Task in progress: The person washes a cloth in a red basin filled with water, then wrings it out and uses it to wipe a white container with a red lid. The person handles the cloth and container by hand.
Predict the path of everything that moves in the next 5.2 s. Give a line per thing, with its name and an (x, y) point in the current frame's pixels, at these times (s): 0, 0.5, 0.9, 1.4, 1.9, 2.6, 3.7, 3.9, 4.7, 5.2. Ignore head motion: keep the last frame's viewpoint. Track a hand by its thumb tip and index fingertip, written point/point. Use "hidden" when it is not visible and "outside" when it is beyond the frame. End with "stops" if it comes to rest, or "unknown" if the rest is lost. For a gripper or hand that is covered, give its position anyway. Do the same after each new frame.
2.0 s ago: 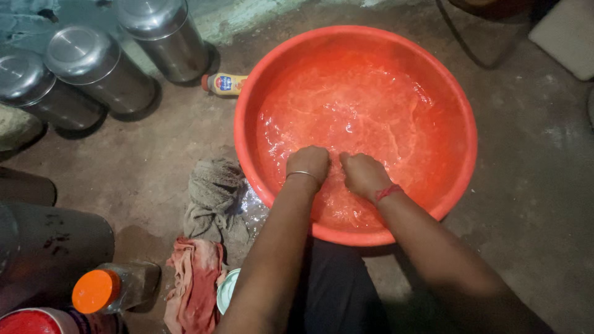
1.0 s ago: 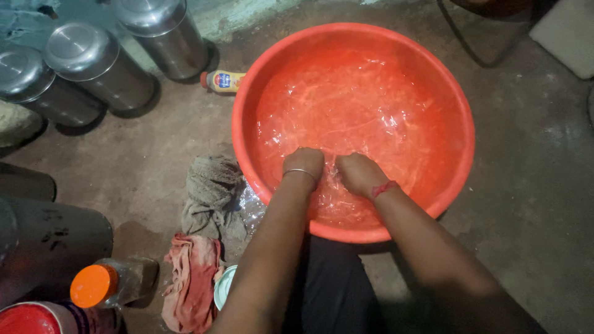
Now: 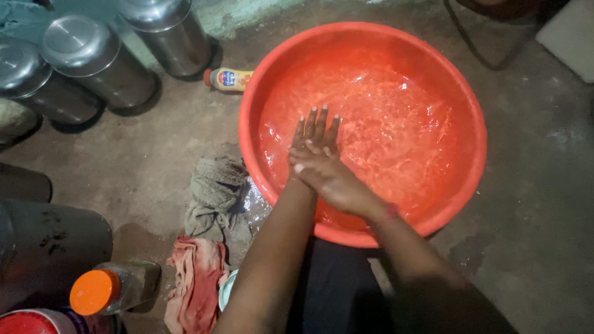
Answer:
grey cloth: (216, 196) (216, 196) (216, 196) (216, 196) (216, 196) (238, 202) (338, 139) (335, 140) stops
left hand: (335, 140)/(336, 111) (363, 152)/(359, 136) (340, 141)/(338, 141) (338, 141)/(333, 138) (329, 143)/(331, 137) (245, 211)/(247, 171) (332, 176)/(326, 150) (325, 189)/(325, 155) (345, 176)/(331, 168) (328, 163)/(322, 141)
right hand: (303, 169)/(291, 157) (358, 116)/(351, 124) (398, 131)/(379, 133) (313, 127)/(329, 135) (349, 129)/(356, 143) (346, 151)/(352, 141) (349, 153)/(349, 134) (330, 188)/(333, 152) (350, 170)/(350, 152) (332, 165)/(340, 151)

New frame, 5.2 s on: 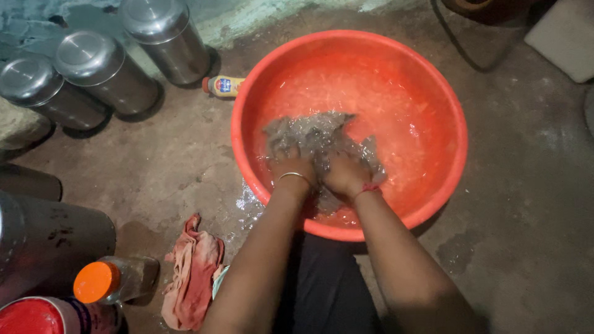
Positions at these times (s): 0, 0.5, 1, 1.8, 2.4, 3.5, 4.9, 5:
grey cloth: (321, 147) (318, 151) (324, 160) (322, 176) (321, 165) (322, 163) (316, 170) (315, 172)
left hand: (315, 165)/(310, 145) (305, 155)/(297, 142) (317, 138)/(291, 121) (312, 141)/(301, 157) (313, 171)/(307, 140) (313, 159)/(309, 138) (310, 170)/(305, 152) (306, 171)/(305, 160)
right hand: (319, 168)/(327, 154) (329, 176)/(327, 150) (335, 144)/(345, 137) (328, 143)/(340, 159) (323, 176)/(326, 143) (323, 159)/(328, 131) (321, 166)/(323, 153) (326, 165)/(322, 156)

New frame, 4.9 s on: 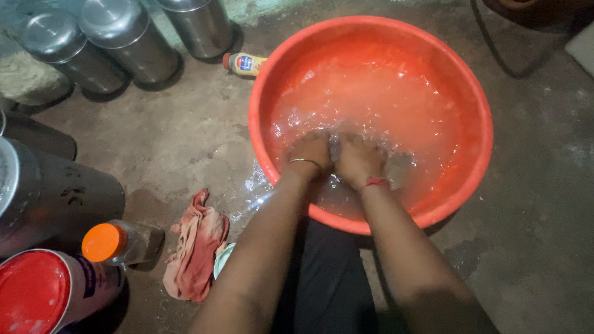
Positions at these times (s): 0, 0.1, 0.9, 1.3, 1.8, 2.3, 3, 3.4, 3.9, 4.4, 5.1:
grey cloth: (335, 156) (333, 158) (359, 138) (346, 149) (310, 148) (338, 167) (366, 180) (317, 174) (360, 188) (330, 168) (294, 145)
left hand: (327, 156)/(324, 137) (323, 156)/(323, 145) (303, 123)/(295, 98) (326, 168)/(326, 149) (291, 148)/(289, 130) (294, 173)/(294, 165) (297, 164)/(297, 148) (297, 170)/(296, 162) (292, 197)/(281, 166) (302, 201)/(299, 163) (300, 182)/(291, 135)
right hand: (339, 153)/(342, 141) (344, 153)/(340, 144) (407, 115)/(427, 119) (352, 155)/(365, 126) (296, 168)/(324, 152) (291, 194)/(295, 182) (314, 172)/(315, 162) (318, 148)/(325, 141) (291, 184)/(286, 170) (303, 174)/(303, 158) (297, 160)/(300, 149)

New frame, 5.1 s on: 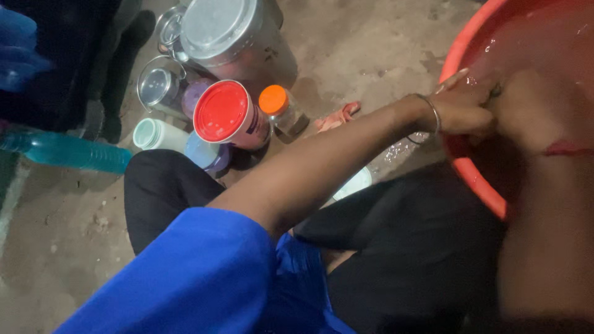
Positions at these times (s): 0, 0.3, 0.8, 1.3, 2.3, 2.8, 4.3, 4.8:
grey cloth: (497, 90) (498, 91) (501, 91) (509, 85) hidden hidden hidden hidden
left hand: (479, 132)/(501, 77) (489, 122)/(507, 49) (491, 118)/(503, 52) (488, 132)/(514, 58) (494, 126)/(517, 57) (498, 127)/(522, 62) (500, 139)/(516, 70) (494, 147)/(507, 88)
right hand: (486, 110)/(496, 100) (479, 130)/(479, 98) (491, 124)/(500, 92) (482, 117)/(492, 88) (477, 116)/(487, 95) (476, 114)/(487, 96) (479, 108)/(490, 99) unknown

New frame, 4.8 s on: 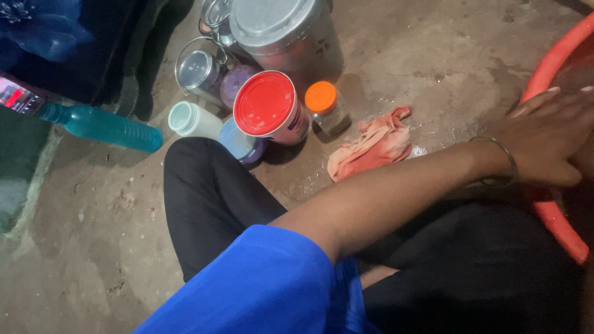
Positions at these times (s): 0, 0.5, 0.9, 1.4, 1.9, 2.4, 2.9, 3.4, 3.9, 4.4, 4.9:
left hand: (575, 174)/outside (565, 169)/outside (561, 165)/outside (587, 172)/outside outside outside outside outside outside outside outside

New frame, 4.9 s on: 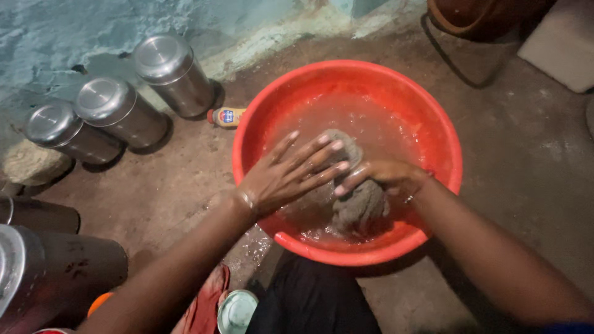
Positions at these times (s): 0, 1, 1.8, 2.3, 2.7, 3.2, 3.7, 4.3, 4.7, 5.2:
grey cloth: (355, 186) (323, 168) (306, 180) (326, 177) (351, 186) (328, 178) (321, 195) (325, 181) (350, 193) (321, 187)
left hand: (311, 182)/(343, 162) (304, 181)/(308, 140) (297, 193)/(291, 187) (327, 183)/(340, 184) (324, 186)/(344, 158) (324, 192)/(309, 179) (328, 217)/(327, 210) (326, 202)/(316, 172) (328, 177)/(344, 157) (316, 213)/(313, 207)
right hand: (343, 193)/(326, 171) (333, 181)/(328, 165) (316, 189)/(306, 149) (334, 156)/(324, 137) (338, 202)/(328, 193) (337, 190)/(323, 145) (334, 184)/(328, 175) (333, 185)/(331, 169) (339, 196)/(329, 185) (338, 177)/(329, 166)

